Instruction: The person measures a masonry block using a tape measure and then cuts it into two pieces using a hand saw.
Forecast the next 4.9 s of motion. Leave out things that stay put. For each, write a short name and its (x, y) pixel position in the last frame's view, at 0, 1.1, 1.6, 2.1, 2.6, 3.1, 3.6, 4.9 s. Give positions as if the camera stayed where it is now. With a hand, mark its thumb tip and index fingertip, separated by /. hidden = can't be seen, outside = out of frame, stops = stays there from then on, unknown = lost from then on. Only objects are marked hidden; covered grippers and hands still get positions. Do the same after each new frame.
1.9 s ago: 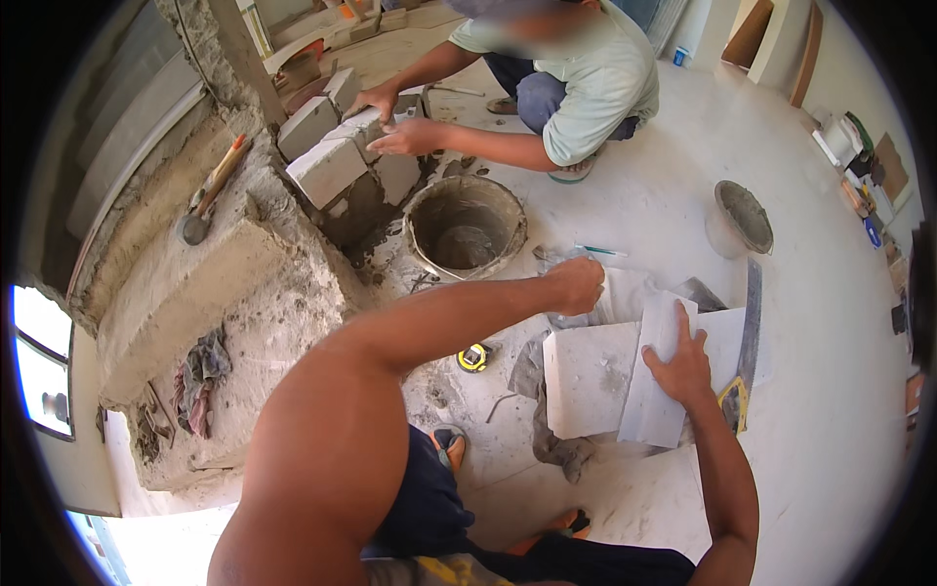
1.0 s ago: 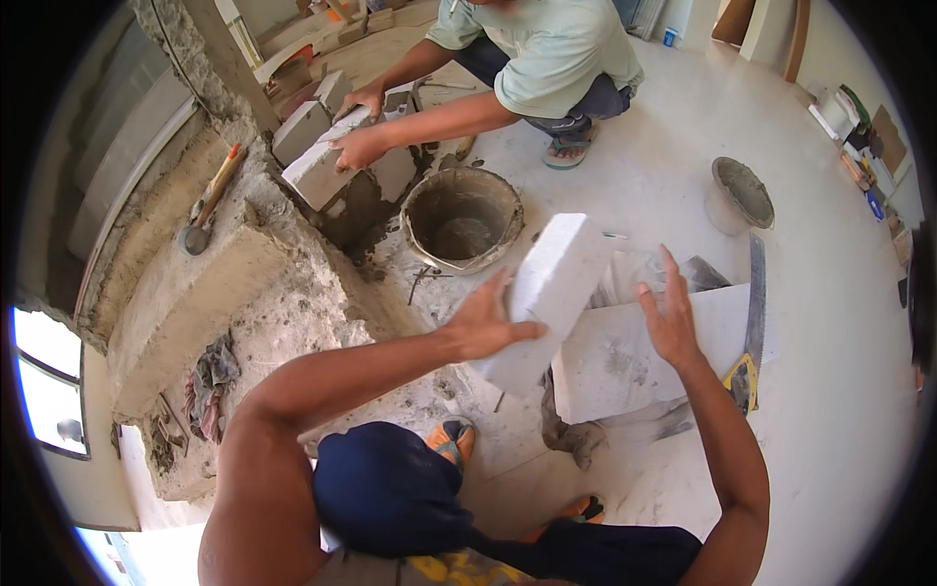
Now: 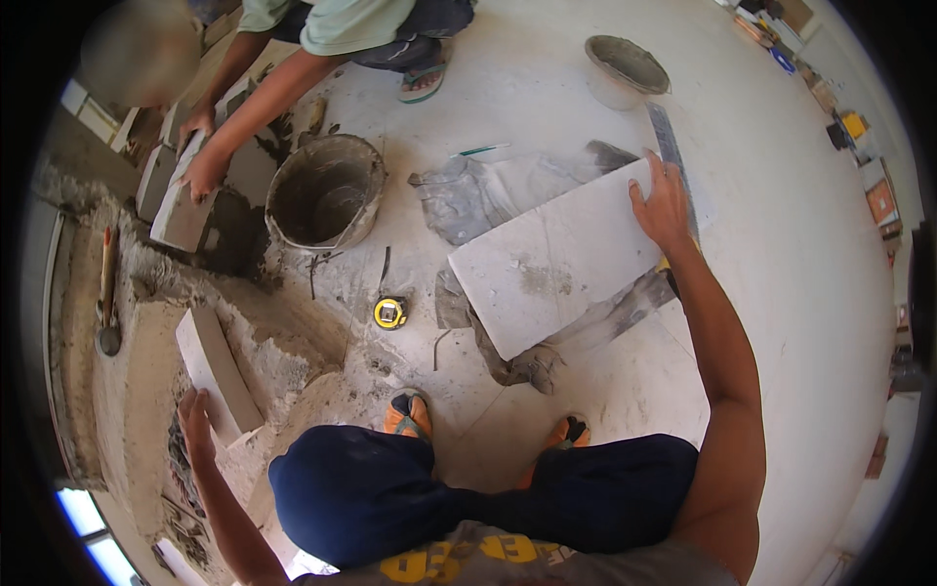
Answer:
large white masonry block: (559, 256) (584, 241) (590, 241) (591, 227) (588, 218) (568, 212) (565, 215) (572, 218)
hand saw with yellow handle: (672, 168) (724, 207) (770, 201) (766, 202) (783, 212) (658, 253) (670, 244) (679, 231)
left hand: (203, 393)/(204, 387) (500, 306)/(464, 246) (512, 353)/(533, 288) (466, 300)/(512, 246) (468, 205)/(476, 172) (438, 161)/(419, 180) stops
right hand: (635, 183)/(648, 149) (661, 273)/(678, 263) (708, 215)/(725, 219) (703, 221)/(720, 227) (707, 248)/(716, 256) (622, 343)/(625, 343) (628, 338)/(646, 305) (635, 304)/(636, 289)

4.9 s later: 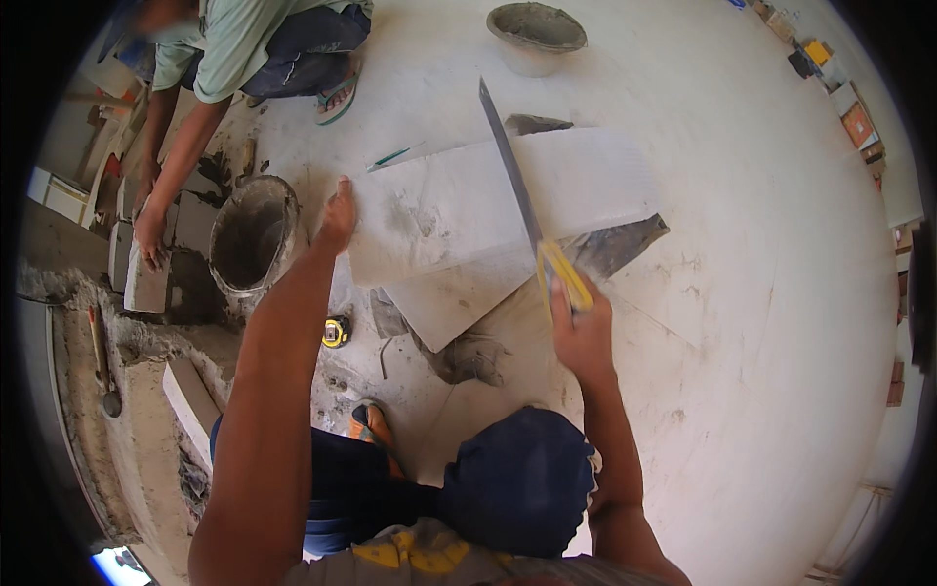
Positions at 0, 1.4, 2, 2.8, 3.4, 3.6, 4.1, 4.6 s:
hand saw with yellow handle: (526, 208) (516, 195) (520, 201) (534, 246) (519, 205) (549, 315) stops
left hand: (343, 175)/(344, 195) (454, 131)/(440, 127) (474, 149)/(459, 157) (472, 145)/(459, 154) (474, 143)/(463, 157) (468, 144)/(458, 157) stops
right hand: (553, 285)/(556, 267) (540, 273)/(543, 256) (542, 289)/(546, 280) (558, 338)/(561, 326) (535, 279)/(537, 270) (567, 419)/(577, 393) stops

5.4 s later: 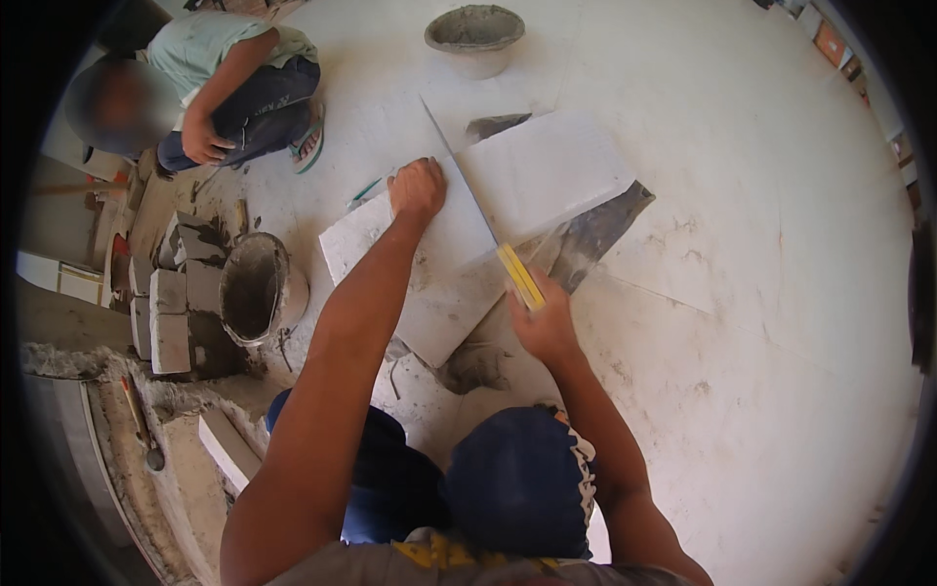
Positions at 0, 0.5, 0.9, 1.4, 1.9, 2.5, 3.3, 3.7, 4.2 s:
hand saw with yellow handle: (482, 212) (489, 223) (480, 201) (482, 204) (490, 220) (507, 264) (486, 210) (502, 247) (498, 234)
right hand: (508, 292)/(516, 276) (521, 301)/(527, 292) (509, 271)/(519, 264) (510, 281)/(516, 267) (524, 305)/(527, 284) (536, 356)/(544, 330) (517, 288)/(523, 277) (536, 329)/(542, 313) (525, 311)/(532, 294)

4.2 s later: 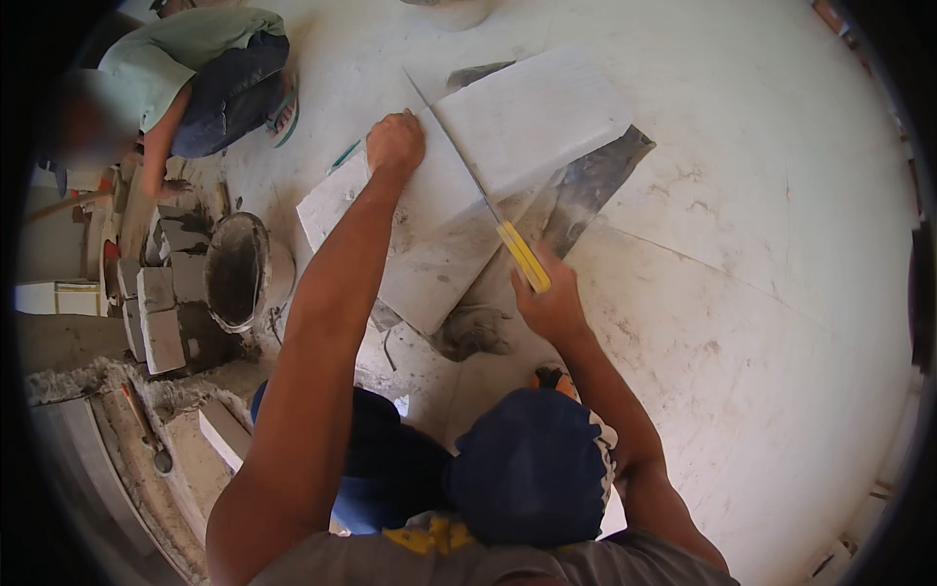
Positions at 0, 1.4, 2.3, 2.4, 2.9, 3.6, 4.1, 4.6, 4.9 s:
hand saw with yellow handle: (479, 188) (500, 231) (519, 264) (488, 207) (473, 178) (507, 250) (515, 261) (516, 267) (626, 229)
left hand: (412, 110)/(401, 129) (402, 114)/(395, 134) (404, 110)/(395, 131) (408, 110)/(398, 130) (406, 106)/(395, 125) (398, 109)/(392, 132) (404, 109)/(397, 130) (333, 138)/(323, 154) (312, 201)/(334, 216)
right hand: (514, 268)/(520, 250) (544, 320)/(548, 295) (562, 361)/(567, 336) (529, 290)/(532, 271) (509, 251)/(518, 242) (553, 346)/(554, 327) (560, 361)/(564, 336) (556, 381)/(569, 350) (606, 355)/(632, 328)

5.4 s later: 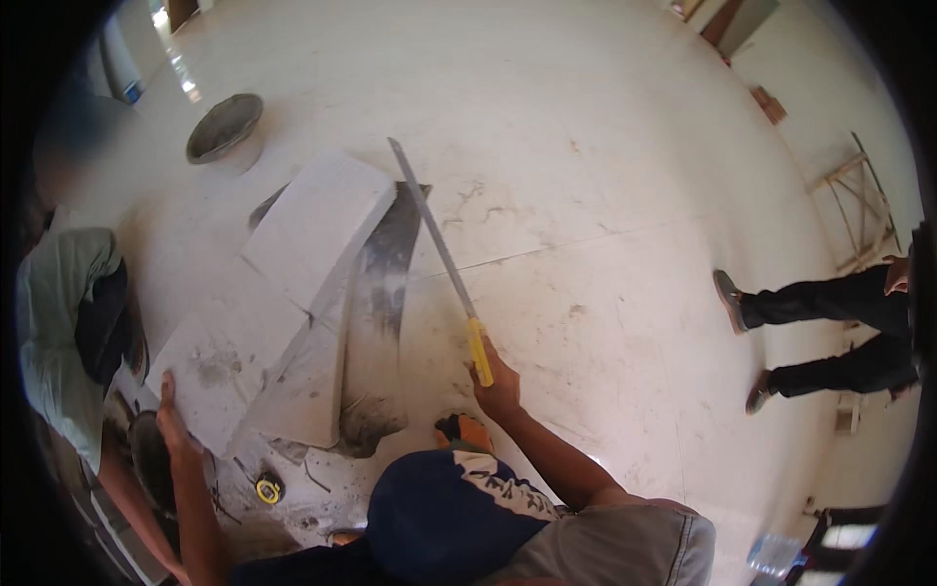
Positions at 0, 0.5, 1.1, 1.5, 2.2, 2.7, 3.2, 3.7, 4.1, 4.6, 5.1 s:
large white masonry block: (274, 296) (205, 361) (265, 394) (270, 395) (264, 395) (274, 373) (272, 381) stops
hand saw with yellow handle: (451, 271) (464, 270) (433, 279) stops
yellow and black tape measure: (269, 488) (269, 488) (269, 488) (269, 488) (269, 488) (269, 488) (271, 483) (218, 481) (188, 427) (188, 417) (185, 415)
left hand: (168, 376)/(183, 367) (225, 403)/(170, 359) (313, 464)/(311, 454) (336, 459)/(339, 443) (243, 457)/(239, 449) (207, 366)/(205, 353) (296, 484)/(263, 469) (229, 467)/(221, 437) (200, 410)/(203, 418) (205, 389)/(213, 398) (204, 386)/(214, 384)
right hand: (467, 365)/(483, 334) (478, 349)/(488, 317) (388, 358)/(386, 323) (245, 346)/(237, 303) (298, 380)/(290, 304) (326, 404)/(329, 337) (294, 385)/(282, 355) (246, 457)/(251, 448) (221, 331)/(232, 331) (225, 333)/(221, 318) (226, 328)/(217, 317)

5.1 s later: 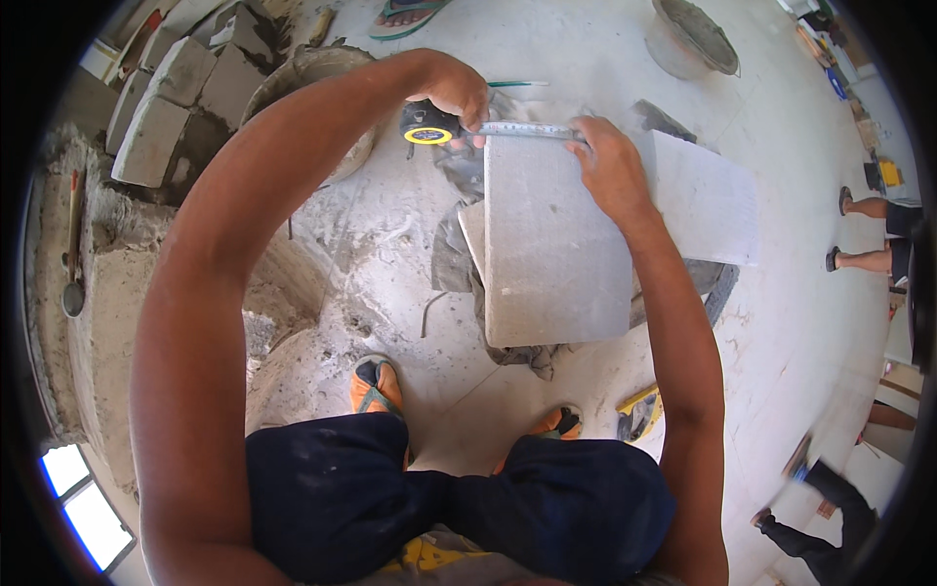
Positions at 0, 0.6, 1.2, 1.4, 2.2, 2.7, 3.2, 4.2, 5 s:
yellow and black tape measure: (429, 125) (430, 120) (432, 120) (432, 120) (428, 135) (429, 168) (429, 231) (442, 399) hidden
left hand: (474, 134)/(478, 144) (471, 130)/(478, 140) (470, 129)/(477, 139) (471, 129)/(477, 138) (469, 139)/(479, 148) (469, 170)/(475, 178) (471, 224)/(474, 230) (464, 380)/(458, 387) (372, 289)/(366, 285)
right hand: (571, 143)/(577, 126) (570, 138)/(577, 124) (569, 134)/(574, 119) (579, 133)/(574, 121) (581, 151)/(574, 141) (583, 177)/(576, 167) (586, 239)/(578, 228) (564, 401)/(570, 379) (550, 328)/(608, 303)

